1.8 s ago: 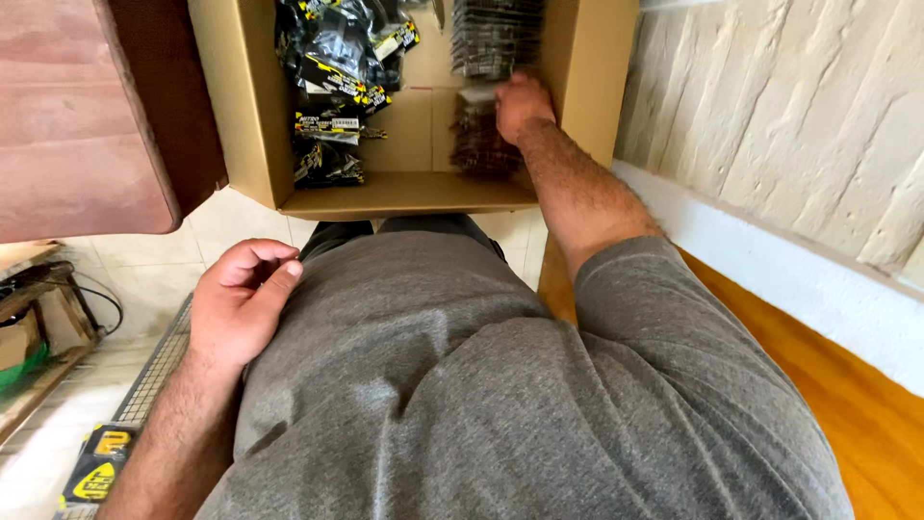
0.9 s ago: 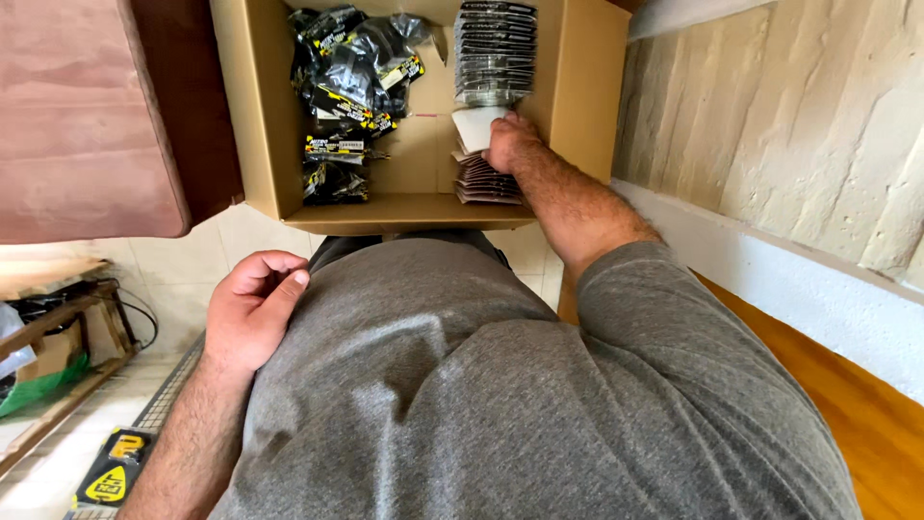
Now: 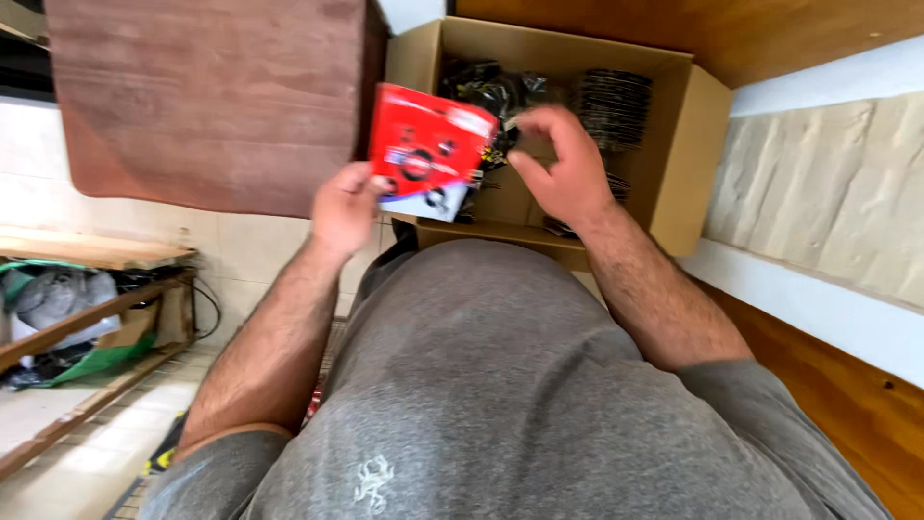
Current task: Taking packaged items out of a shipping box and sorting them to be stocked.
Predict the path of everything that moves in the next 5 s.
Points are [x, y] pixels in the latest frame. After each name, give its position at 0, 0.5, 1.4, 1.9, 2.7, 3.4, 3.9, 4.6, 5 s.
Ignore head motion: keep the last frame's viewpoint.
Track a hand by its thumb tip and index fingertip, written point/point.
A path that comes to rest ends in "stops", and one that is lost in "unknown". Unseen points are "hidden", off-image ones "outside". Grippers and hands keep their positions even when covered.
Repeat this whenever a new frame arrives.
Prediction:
red seal kit blister pack: [427, 153] [315, 34] [326, 30] [326, 30] [326, 30] hidden hidden hidden hidden
red seal kit blister pack: hidden hidden [591, 163] [583, 174] [390, 112] [323, 35] [326, 21] stops
red seal kit blister pack: hidden hidden hidden hidden [603, 162] [603, 162] [595, 161] [491, 164] [377, 113]
left hand: [385, 180]/[390, 181] [285, 52]/[290, 62] [402, 208]/[399, 200] [434, 205]/[434, 191] [358, 131]/[367, 139] [281, 44]/[261, 48] [380, 173]/[374, 160] [469, 196]/[470, 163] [348, 138]/[352, 139]
right hand: [516, 154]/[517, 123] [546, 253]/[551, 244] [619, 182]/[609, 174] [600, 202]/[608, 191] [503, 154]/[513, 134] [608, 220]/[612, 205] [609, 179]/[608, 173] [527, 143]/[532, 136] [502, 143]/[506, 125]

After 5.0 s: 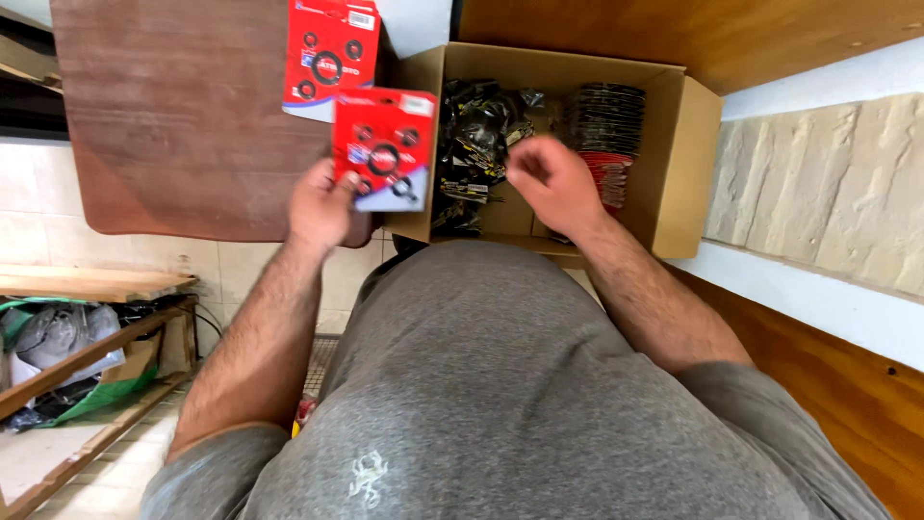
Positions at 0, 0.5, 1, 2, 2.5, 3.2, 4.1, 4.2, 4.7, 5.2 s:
red seal kit blister pack: [383, 150] [324, 64] stops
red seal kit blister pack: hidden hidden hidden [593, 173] [591, 178] [490, 196] [223, 53] [230, 61] [247, 60] [239, 60]
left hand: [355, 175]/[359, 175] [295, 78]/[289, 81] [342, 189]/[335, 183] [413, 225]/[409, 218] [398, 233]/[393, 225] [457, 221]/[453, 190] [202, 76]/[200, 75] [210, 81]/[207, 82] [218, 85]/[204, 93] [386, 253]/[381, 246]
right hand: [508, 175]/[510, 157] [585, 259]/[590, 261] [587, 189]/[602, 153] [602, 193]/[597, 190] [606, 177]/[605, 182] [516, 174]/[522, 168] [566, 284]/[572, 276] [567, 287]/[572, 279] [578, 269]/[586, 263] [583, 182]/[589, 153]

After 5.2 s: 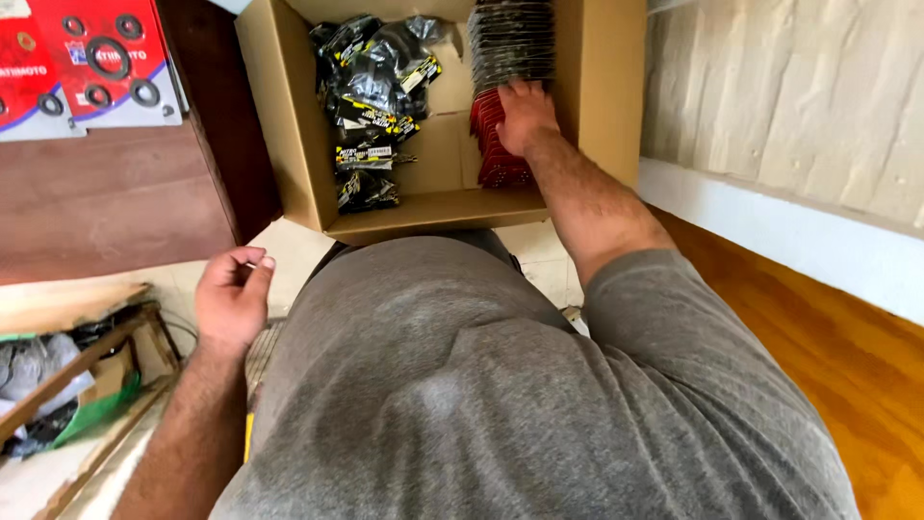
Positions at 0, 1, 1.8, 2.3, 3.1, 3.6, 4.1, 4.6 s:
red seal kit blister pack: hidden [496, 121] [366, 156] [17, 268] outside outside outside outside
red seal kit blister pack: hidden hidden hidden hidden [197, 161] [339, 216] [327, 231] [105, 196]
left hand: [268, 262]/[261, 256] [294, 268]/[288, 260] [249, 254]/[231, 231] [113, 227]/[110, 215] [28, 199]/[23, 190] outside outside [96, 248]/[92, 231]
right hand: [499, 125]/[502, 86] [517, 125]/[514, 126] [424, 139]/[422, 129] [162, 217]/[160, 139] [266, 179]/[261, 159] [413, 232]/[419, 225] [407, 248]/[414, 241] [193, 229]/[176, 194]

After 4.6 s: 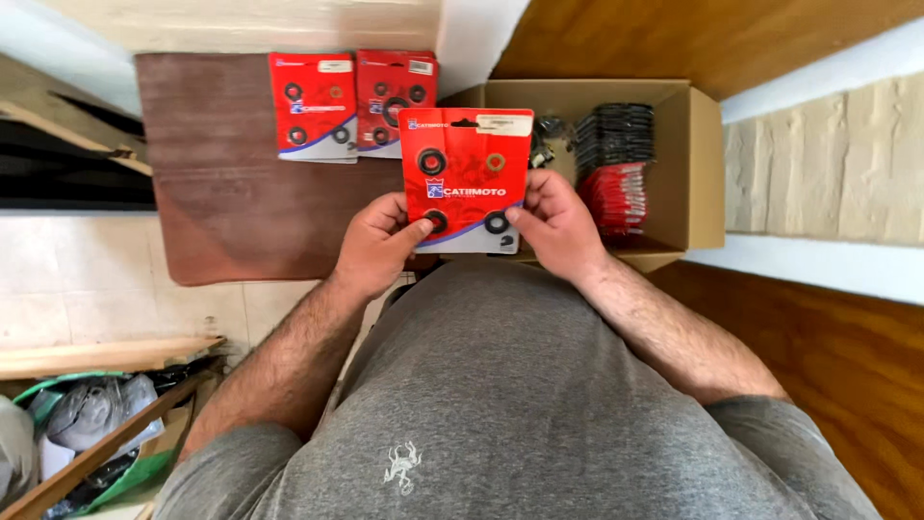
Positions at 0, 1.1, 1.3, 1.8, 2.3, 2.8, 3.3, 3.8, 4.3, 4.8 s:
red seal kit blister pack: [463, 181] [327, 101] [327, 101] [327, 101] [327, 101] [327, 101] hidden hidden hidden hidden
red seal kit blister pack: hidden hidden hidden [593, 176] [616, 159] [380, 165] [293, 107] [313, 101] stops
left hand: [428, 222]/[428, 210] [370, 182]/[369, 176] [464, 237]/[463, 229] [500, 273]/[498, 266] [591, 190]/[585, 152] [364, 185]/[359, 180] [261, 120]/[254, 120] [453, 226]/[453, 218] [518, 214]/[516, 202] [560, 157]/[565, 152]
right hand: [509, 211]/[512, 183] [621, 241]/[621, 227] [612, 194]/[603, 187] [615, 165]/[595, 165] [659, 131]/[653, 134] [605, 210]/[601, 197] [607, 250]/[607, 244] [606, 178]/[602, 170] [616, 144]/[617, 150] [637, 107]/[634, 94]

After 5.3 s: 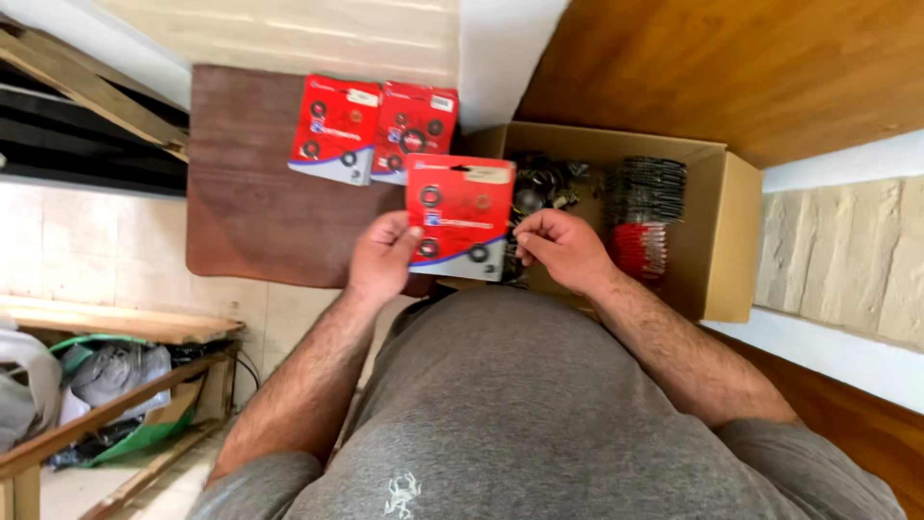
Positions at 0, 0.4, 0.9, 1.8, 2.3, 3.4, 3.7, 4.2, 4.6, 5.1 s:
red seal kit blister pack: [458, 218] [325, 139] [325, 134] [337, 143] stops
red seal kit blister pack: hidden hidden hidden [641, 217] [602, 231] [385, 229] stops
left hand: [420, 227]/[421, 219] [296, 149]/[297, 144] [287, 139]/[279, 143] [471, 292]/[470, 288] [551, 241]/[547, 214] [358, 238]/[344, 241] [388, 271]/[382, 267] [465, 326]/[461, 319] [470, 320]/[469, 312] [491, 299]/[490, 290]
right hand: [522, 240]/[519, 235] [516, 264]/[511, 254] [605, 290]/[604, 287] [653, 226]/[646, 224] [644, 192]/[640, 196] [611, 318]/[615, 311] [634, 281]/[635, 270] [619, 246]/[622, 226] [642, 260]/[631, 252] [639, 245]/[647, 247]

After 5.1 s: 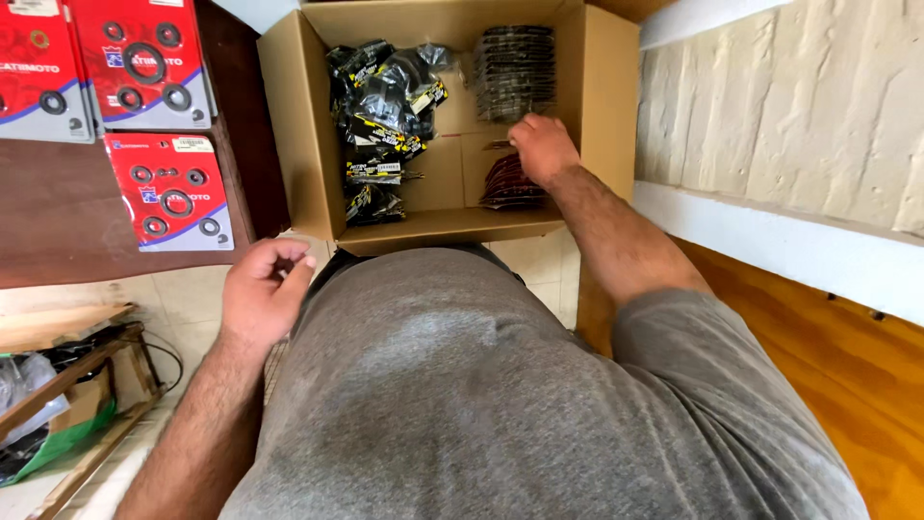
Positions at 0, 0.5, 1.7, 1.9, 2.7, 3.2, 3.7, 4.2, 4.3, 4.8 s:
red seal kit blister pack: [500, 144] [328, 217] [169, 195] stops
left hand: [310, 259]/[305, 249] [301, 229]/[300, 220] [234, 257]/[231, 253] [276, 279]/[270, 274] [294, 274]/[289, 268] [298, 271]/[294, 263] [304, 263]/[302, 256] [312, 253]/[311, 246] [316, 252]/[314, 245] [331, 237]/[326, 226]
right hand: [510, 143]/[519, 143] [340, 188]/[338, 182] [483, 165]/[483, 136] [480, 151]/[476, 125] [477, 170]/[477, 137] [519, 210]/[512, 182] [507, 181]/[511, 161] [537, 181]/[535, 182] [536, 187]/[529, 186] [520, 172]/[527, 167]

